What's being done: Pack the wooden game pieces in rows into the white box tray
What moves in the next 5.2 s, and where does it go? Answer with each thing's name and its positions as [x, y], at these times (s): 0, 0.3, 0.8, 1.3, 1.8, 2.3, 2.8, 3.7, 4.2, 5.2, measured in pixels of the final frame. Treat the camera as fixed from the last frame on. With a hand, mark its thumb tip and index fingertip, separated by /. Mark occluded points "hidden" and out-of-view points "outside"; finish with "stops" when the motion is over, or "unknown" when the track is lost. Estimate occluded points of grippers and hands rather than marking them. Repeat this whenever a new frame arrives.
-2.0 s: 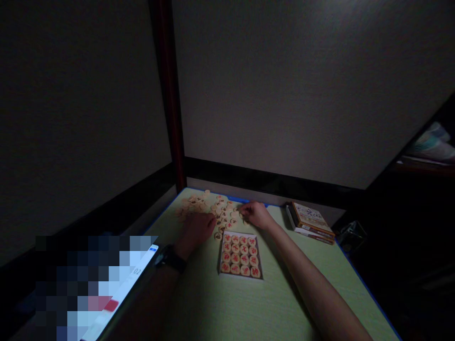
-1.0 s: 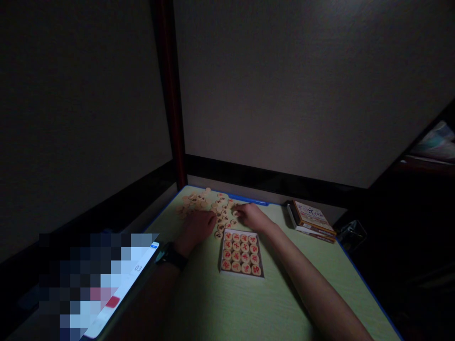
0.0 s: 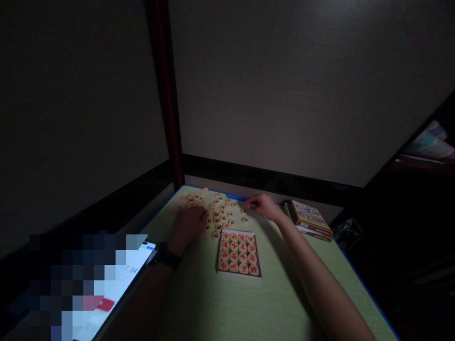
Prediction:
round wooden game piece: [245, 219] [245, 219] [245, 219] [245, 219] [243, 212] [243, 212] [237, 226] [234, 236] stops
round wooden game piece: hidden [238, 205] [233, 203] [226, 229] [226, 235] stops
round wooden game piece: hidden hidden hidden hidden hidden hidden hidden [232, 221] [242, 222] [242, 236]
left hand: [206, 213]/[204, 218] [205, 212]/[205, 216] [201, 210]/[200, 214] [205, 215]/[203, 219] [222, 224]/[219, 224] [227, 237]/[226, 232] [220, 233]/[225, 233] [207, 218]/[208, 223] [209, 219]/[209, 223] [231, 233]/[228, 231]
right hand: [251, 208]/[244, 208] [240, 207]/[234, 207] [236, 207]/[234, 204] [228, 239]/[229, 243] [246, 209]/[243, 203] [246, 214]/[244, 218] [241, 227]/[239, 223] [235, 225]/[230, 224] [246, 225]/[242, 223] [238, 217]/[233, 217]

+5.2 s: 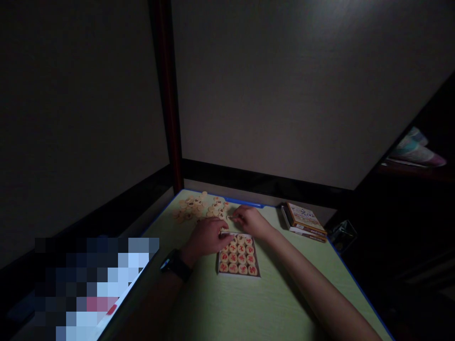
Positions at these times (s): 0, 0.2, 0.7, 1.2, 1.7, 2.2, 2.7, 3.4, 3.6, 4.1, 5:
round wooden game piece: hidden [228, 215] [236, 216] [249, 240] [249, 238] [249, 239] [248, 240] [248, 240] [248, 240] [248, 240] hidden
round wooden game piece: hidden hidden hidden hidden hidden hidden hidden [208, 226] [217, 227] [225, 245] hidden
left hand: [230, 236]/[227, 234] [232, 241]/[229, 236] [225, 224]/[220, 231] [186, 201]/[189, 210] [206, 226]/[204, 226] [206, 237]/[205, 229] [206, 234]/[204, 232] [208, 231]/[206, 233] [217, 233]/[215, 232] [223, 253]/[227, 247] [225, 249]/[224, 247]
right hand: [237, 220]/[232, 220] [231, 220]/[226, 222] [238, 221]/[235, 216] [251, 244]/[248, 244] [252, 242]/[250, 244] [255, 244]/[250, 249] [262, 240]/[255, 238] [258, 233]/[254, 234] [258, 232]/[254, 234] [258, 232]/[253, 234] [254, 244]/[246, 235]

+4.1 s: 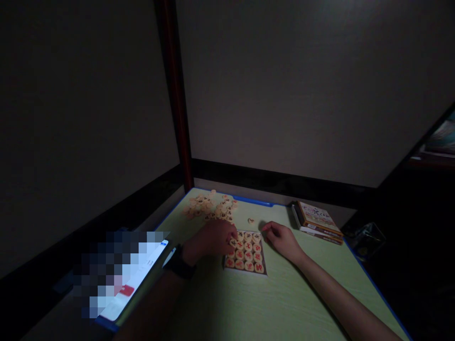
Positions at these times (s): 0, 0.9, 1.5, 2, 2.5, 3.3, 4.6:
white box tray: [245, 252] [244, 251] [253, 253] [257, 253] stops
round wooden game piece: [232, 242] hidden hidden hidden hidden [242, 245] [242, 245]
left hand: [230, 249]/[235, 244] [232, 246]/[231, 243] [237, 246]/[236, 242] [226, 240]/[222, 234] [219, 237]/[221, 232] [197, 210]/[199, 213] [213, 217]/[216, 215]
right hand: [267, 231]/[261, 232] [261, 242]/[254, 233] [265, 248]/[259, 241] [271, 246]/[261, 237] [272, 247]/[263, 236] [277, 244]/[263, 235] [276, 245]/[263, 234]

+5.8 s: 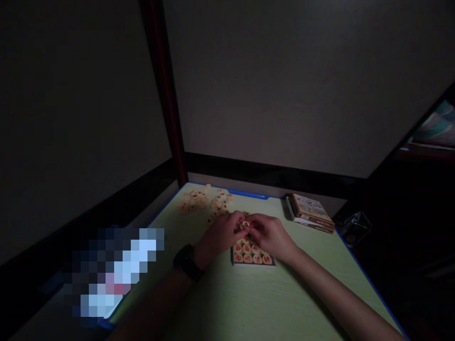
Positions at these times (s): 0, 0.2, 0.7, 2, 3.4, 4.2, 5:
round wooden game piece: [245, 224] [249, 221] [261, 217] [253, 236] stops
round wooden game piece: [240, 226] [242, 221] [238, 218] [241, 235] [246, 236] stops
left hand: [244, 230]/[244, 224] [241, 227]/[241, 220] [238, 222]/[240, 217] [245, 243]/[246, 240] [210, 207]/[215, 201] [212, 212]/[220, 213] [209, 210]/[216, 209]
right hand: [247, 227]/[244, 227] [250, 224]/[247, 220] [262, 220]/[260, 220] [261, 241]/[256, 244] [239, 202]/[233, 203] [232, 206]/[227, 205] [234, 205]/[231, 203]

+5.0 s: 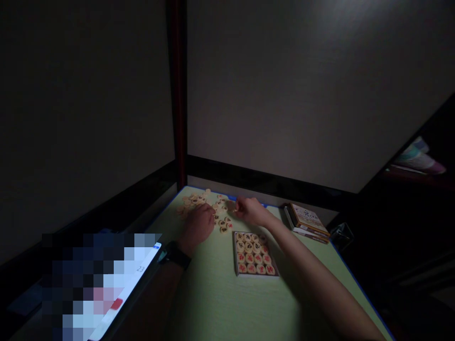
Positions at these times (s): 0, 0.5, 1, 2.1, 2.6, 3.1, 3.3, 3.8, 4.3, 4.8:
round wooden game piece: [234, 208] [264, 243] [268, 242] [242, 253] stops
round wooden game piece: hidden hidden hidden hidden hidden [227, 207] [227, 207] [231, 209] [226, 218] [234, 216]
left hand: [211, 216]/[217, 216] [210, 215]/[214, 216] [210, 215]/[214, 216] [205, 207]/[209, 202] [224, 226]/[222, 225] [227, 232]/[228, 232] [225, 228]/[226, 226] [221, 220]/[220, 223] stops
right hand: [236, 213]/[234, 210] [270, 251]/[266, 247] [277, 245]/[267, 243] [247, 252]/[244, 255] [237, 221]/[227, 214] [230, 213]/[225, 213] [230, 213]/[227, 215] [231, 215]/[233, 215] [228, 221]/[228, 221] [237, 222]/[234, 221]

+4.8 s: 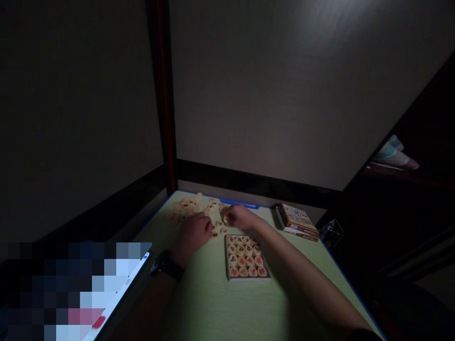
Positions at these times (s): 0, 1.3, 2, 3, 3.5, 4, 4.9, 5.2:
round wooden game piece: [225, 219] [240, 249] [241, 258] stops
round wooden game piece: hidden [225, 222] [225, 222] [246, 248] [248, 254] [248, 256] stops
left hand: [209, 223]/[209, 228] [208, 223]/[208, 229] [209, 223]/[209, 228] [210, 224]/[209, 228] [198, 212]/[198, 220] [201, 214]/[199, 221] [203, 217]/[202, 225] [194, 210]/[196, 218]
right hand: [228, 225]/[225, 224] [240, 253]/[242, 253] [237, 230]/[231, 223] [253, 265]/[247, 260] [250, 263]/[251, 264] [245, 264]/[248, 261] [259, 227]/[265, 240] [259, 229]/[264, 241]

